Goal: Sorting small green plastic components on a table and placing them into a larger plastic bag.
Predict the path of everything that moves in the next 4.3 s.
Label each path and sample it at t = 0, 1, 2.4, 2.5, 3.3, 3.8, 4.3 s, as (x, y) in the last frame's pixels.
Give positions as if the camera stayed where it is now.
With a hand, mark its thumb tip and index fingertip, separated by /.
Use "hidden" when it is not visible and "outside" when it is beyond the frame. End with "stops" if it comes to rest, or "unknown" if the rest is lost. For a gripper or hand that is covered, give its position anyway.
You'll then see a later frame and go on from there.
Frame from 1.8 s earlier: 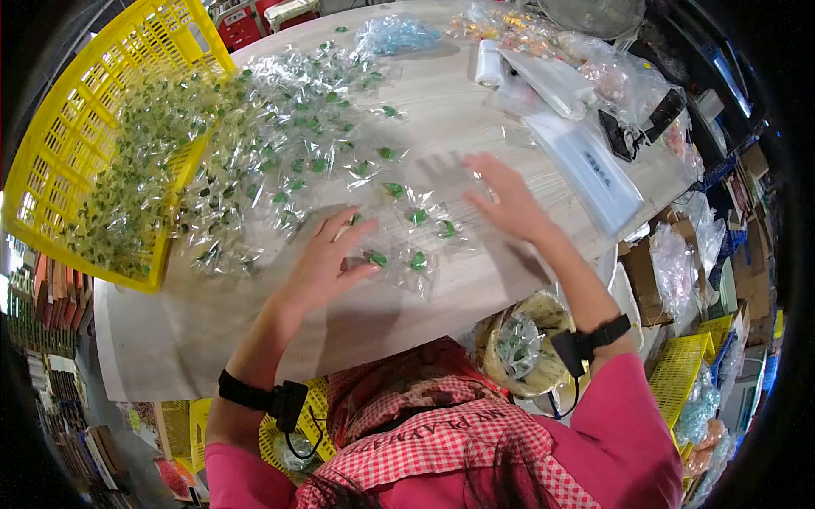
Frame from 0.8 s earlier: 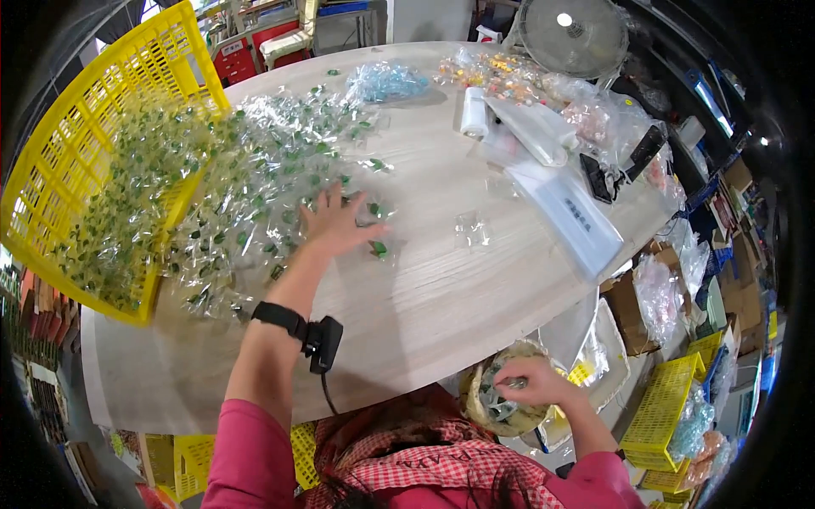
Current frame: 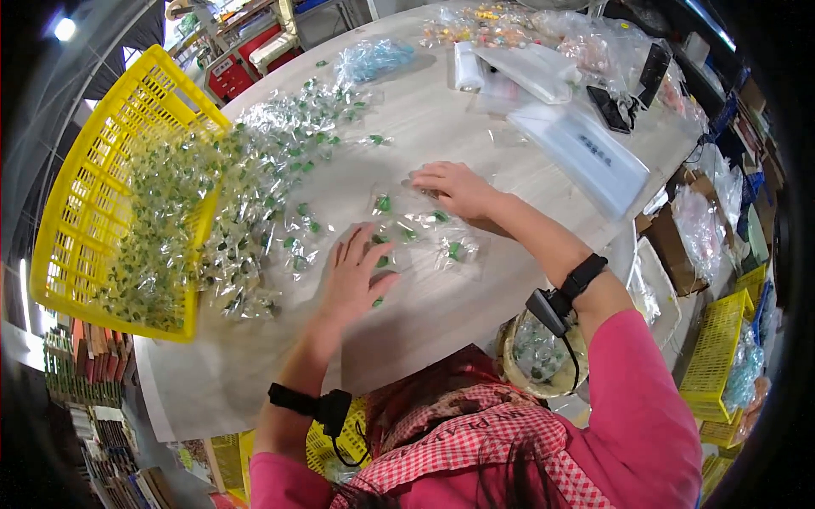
bunch of small wrapped green components: (379, 261) (376, 269) (375, 236) stops
left hand: (394, 279)/(386, 241) (394, 266)/(379, 254) (411, 157)/(410, 147) (412, 154)/(416, 148) (491, 394)/(481, 364) (526, 362)/(520, 364) (524, 361)/(515, 360)
right hand: (441, 198)/(415, 184) (487, 287)/(480, 269) (557, 240)/(552, 234) (574, 242)/(570, 237) (566, 332)/(561, 309) (525, 354)/(509, 336) (529, 354)/(514, 347)

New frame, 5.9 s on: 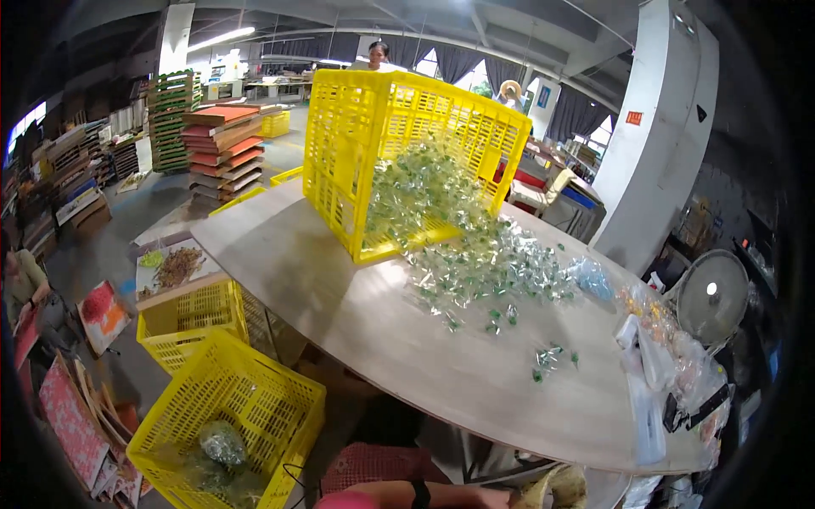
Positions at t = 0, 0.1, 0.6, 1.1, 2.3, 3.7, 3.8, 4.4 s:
clear plastic bag filled with green components: hidden hidden (488, 498) (486, 462) (397, 446) (369, 459) (371, 458) (359, 449)
left hand: (518, 497)/(514, 504) (514, 497)/(509, 505) (499, 467)/(498, 480) (462, 458)/(442, 450) (263, 460)/(251, 462) (347, 453)/(334, 452) (349, 454)/(337, 451) (372, 472)/(361, 470)
right hand: (555, 486)/(551, 485) (544, 494)/(539, 492) outside (503, 473)/(500, 469) (425, 441)/(396, 426) (377, 398)/(365, 417) (366, 412)/(362, 413) (356, 458)/(356, 439)

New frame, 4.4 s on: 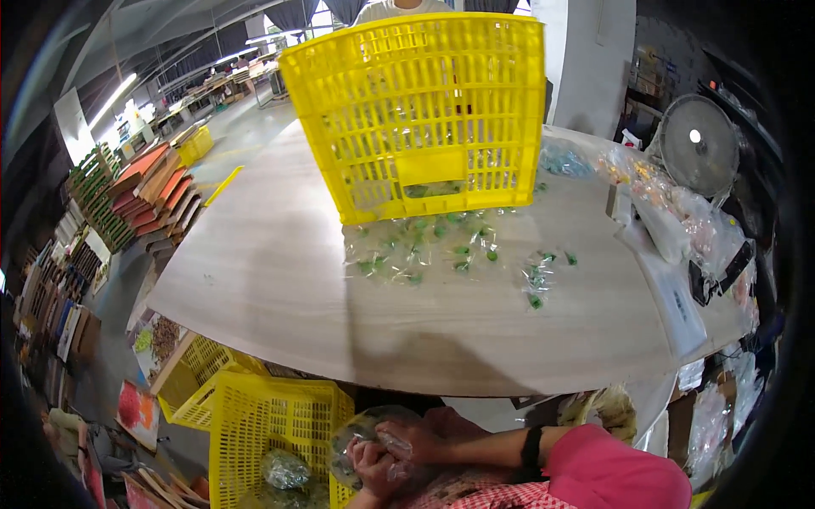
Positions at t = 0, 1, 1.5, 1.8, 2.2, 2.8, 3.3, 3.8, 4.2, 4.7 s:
clear plastic bag filled with green components: (376, 445) (399, 485) (375, 471) (378, 472) (375, 472) (377, 471) (379, 471) (368, 458) (358, 478) (351, 473)
left hand: (405, 456)/(393, 459) (349, 472)/(354, 490) (359, 470)/(376, 469) (350, 460)/(356, 448) (368, 459)/(367, 450) (379, 488)/(378, 483) (351, 466)/(340, 474) (346, 491)/(342, 491) (384, 473)/(384, 460) (338, 434)/(358, 436)
right hand: (383, 449)/(375, 431) (345, 459)/(325, 455) (350, 426)/(340, 432) (366, 449)/(338, 462) (362, 467)/(342, 448) (366, 458)/(338, 448) (364, 463)/(343, 454) (407, 433)/(398, 431) (373, 470)/(362, 468) (369, 427)/(360, 424)

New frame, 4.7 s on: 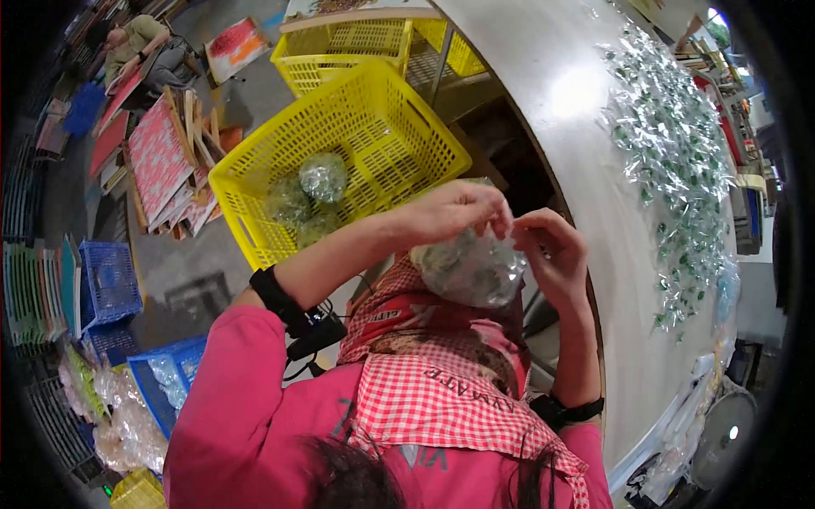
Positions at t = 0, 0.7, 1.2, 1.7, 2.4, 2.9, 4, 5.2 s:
clear plastic bag filled with green components: (474, 258) (476, 259) (469, 256) (462, 252) (390, 198) stops
left hand: (504, 212)/(506, 233) (483, 253)/(503, 245) (489, 248)/(490, 245) (462, 264)/(483, 242) (329, 110)/(338, 104) outside (522, 37)/(513, 15) (406, 3)/(399, 14)
right hand: (517, 237)/(516, 226) (515, 232)/(509, 201) (509, 239)/(500, 218) (507, 243)/(503, 233) (473, 268)/(457, 250) (384, 285)/(361, 240) (393, 275)/(395, 240) (388, 300)/(397, 261)

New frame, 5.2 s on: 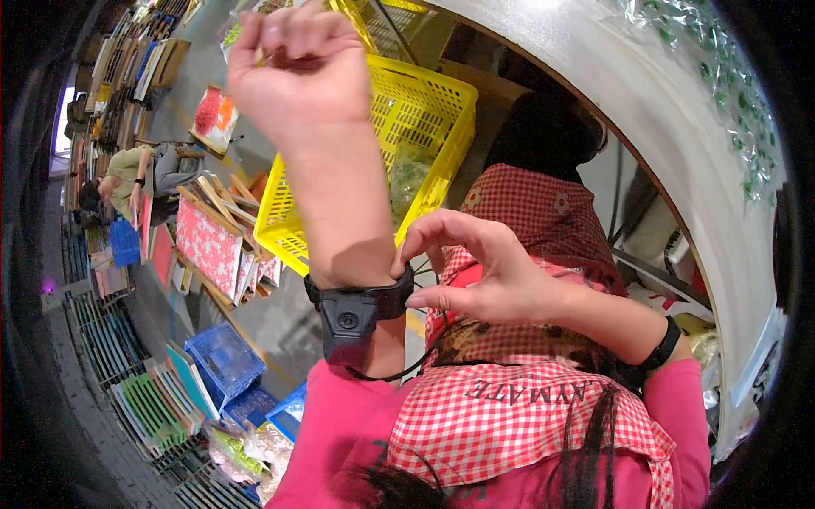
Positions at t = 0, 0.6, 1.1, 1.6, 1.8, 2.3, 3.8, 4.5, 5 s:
left hand: (236, 22)/(239, 36) (181, 80)/(192, 101) (240, 35)/(242, 31) (253, 14)/(250, 12) (248, 11)/(248, 13) outside (670, 157)/(673, 157) (680, 174)/(683, 173) (693, 191)/(695, 181)
right hand: (414, 306)/(408, 260) (412, 288)/(384, 217) (444, 233)/(403, 206) (443, 220)/(414, 200) (443, 215)/(409, 174) (459, 240)/(425, 174) (748, 334)/(748, 339) unknown

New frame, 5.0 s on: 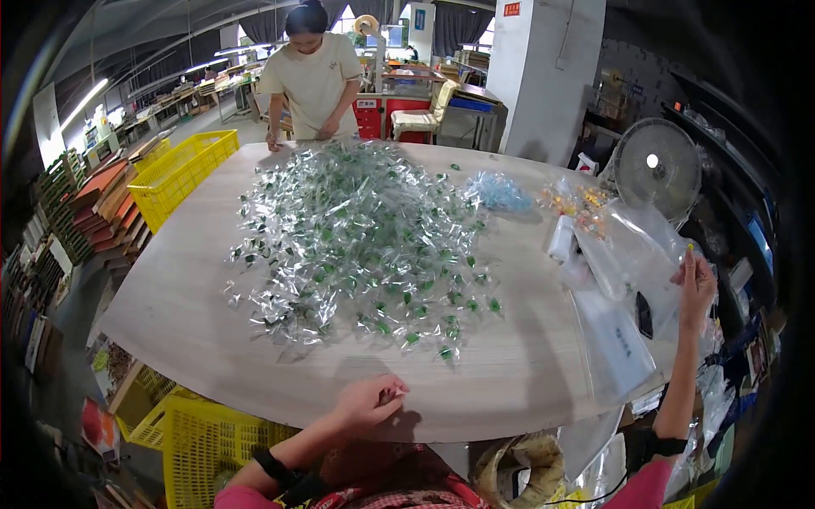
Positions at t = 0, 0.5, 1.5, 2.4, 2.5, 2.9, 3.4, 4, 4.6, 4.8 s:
large empty clear plastic bag: (637, 255) (485, 355) (391, 396) (392, 395) (407, 404) (400, 456) (421, 473) (441, 454) (495, 473) (503, 470)
left hand: (401, 398)/(402, 388) (448, 377)/(475, 345) (306, 343)/(307, 346) (285, 363)/(294, 370) (315, 395)/(308, 399) (433, 460)/(467, 390) (442, 452)/(462, 439) (431, 487)/(437, 481) (478, 497)/(472, 498) (467, 492)/(456, 498)
right hand: (685, 255)/(679, 269) (564, 318)/(546, 322) (492, 366)/(485, 350) (510, 343)/(508, 357) (527, 341)/(527, 355) (433, 443)/(424, 427) (459, 459)/(471, 453) (490, 487)/(480, 480) outside/(483, 504) (479, 502)/(480, 482)

